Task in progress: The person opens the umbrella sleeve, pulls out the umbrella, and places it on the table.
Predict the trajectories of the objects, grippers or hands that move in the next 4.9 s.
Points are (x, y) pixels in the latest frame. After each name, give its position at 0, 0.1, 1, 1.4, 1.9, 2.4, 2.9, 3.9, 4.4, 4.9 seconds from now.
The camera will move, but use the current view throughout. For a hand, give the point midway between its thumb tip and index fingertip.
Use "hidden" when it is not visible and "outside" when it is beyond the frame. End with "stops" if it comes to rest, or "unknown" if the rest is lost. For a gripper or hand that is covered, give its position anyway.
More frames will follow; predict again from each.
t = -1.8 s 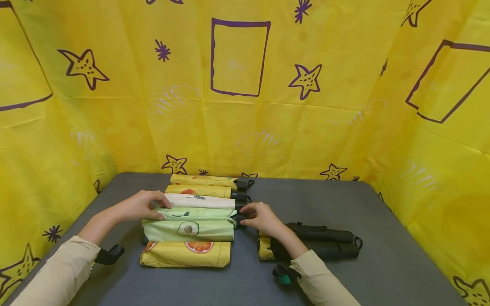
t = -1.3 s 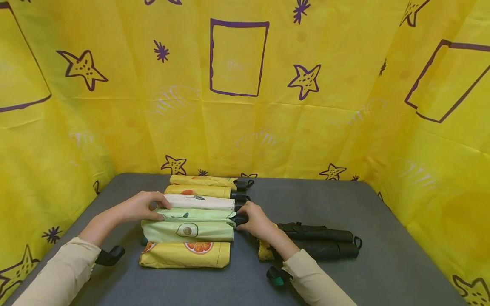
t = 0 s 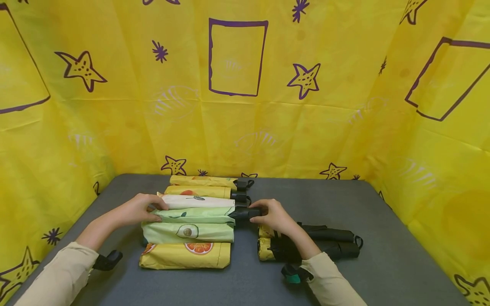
black folded umbrella with yellow tip: (242, 214) (243, 214) (249, 213) (249, 212) (254, 211) (258, 210) (269, 207) (291, 206) (298, 208) (301, 211)
right hand: (246, 216) (247, 216) (262, 212) (264, 211) (273, 208) (280, 204) (297, 197) (326, 193) (335, 199) (334, 208)

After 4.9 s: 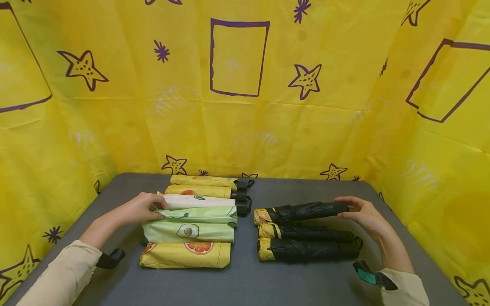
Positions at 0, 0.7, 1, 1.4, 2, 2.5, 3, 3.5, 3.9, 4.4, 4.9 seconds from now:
left hand: (162, 217) (162, 217) (162, 217) (162, 217) (162, 215) (166, 203) stops
right hand: (335, 208) (334, 219) (335, 223) (336, 224) (336, 217) (311, 200) (280, 197) (253, 198) (237, 202) (234, 207) (234, 210)

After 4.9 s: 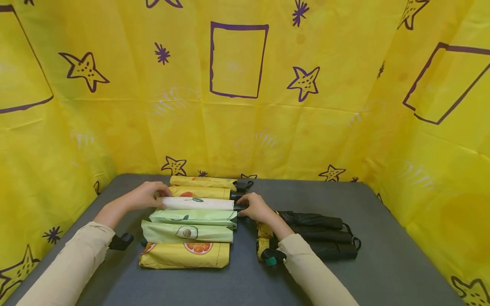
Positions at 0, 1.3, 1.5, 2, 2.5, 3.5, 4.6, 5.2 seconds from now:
black folded umbrella with green striped tip: (240, 206) (245, 201) (246, 200) (250, 198) (253, 197) (268, 195) (289, 193) (295, 196)
right hand: (233, 210) (249, 200) (253, 198) (267, 193) (274, 191) (292, 186) (328, 175) (333, 182)

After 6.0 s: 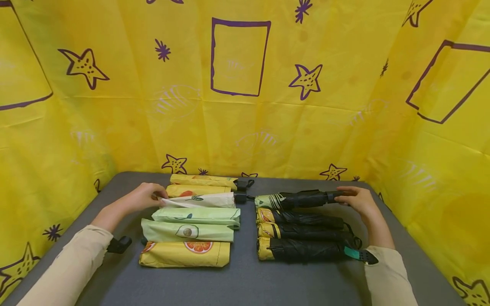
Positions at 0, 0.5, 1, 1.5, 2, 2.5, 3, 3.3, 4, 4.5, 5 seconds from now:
left hand: (162, 204) (162, 204) (162, 204) (162, 203) (162, 200) (165, 190) (170, 187) (173, 188) (172, 190) stops
right hand: (336, 194) (335, 201) (333, 208) (333, 209) (320, 195) (290, 188) (264, 186) (251, 187) (238, 193) (237, 197) (235, 200)

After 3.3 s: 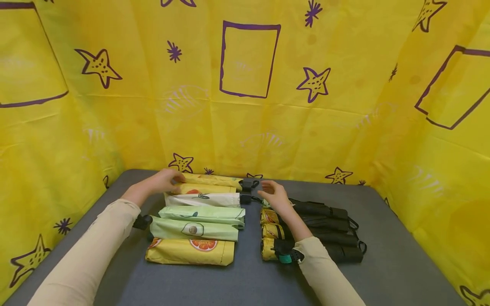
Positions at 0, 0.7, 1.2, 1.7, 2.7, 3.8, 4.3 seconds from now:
black folded umbrella with green striped tip: (246, 199) (245, 197) (245, 197) (245, 198) (242, 191) (250, 188) (251, 187)
right hand: (256, 188) (244, 193) (243, 197) (241, 200) (242, 189) (262, 182) (265, 182)

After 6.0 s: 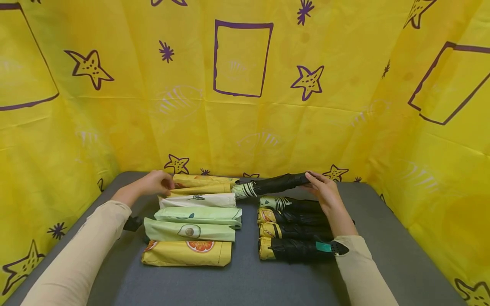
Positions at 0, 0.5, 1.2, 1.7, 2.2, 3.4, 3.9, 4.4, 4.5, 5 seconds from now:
black folded umbrella with green striped tip: (273, 184) (291, 184) (295, 188) (294, 189) (297, 191) (298, 196) stops
left hand: (168, 194) (168, 194) (169, 194) (169, 194) (169, 194) (169, 195) (172, 191) (172, 181) (172, 180) (172, 176)
right hand: (307, 173) (326, 173) (331, 180) (328, 181) (326, 190) (326, 200) (312, 187) (283, 176) (277, 177) (253, 179)

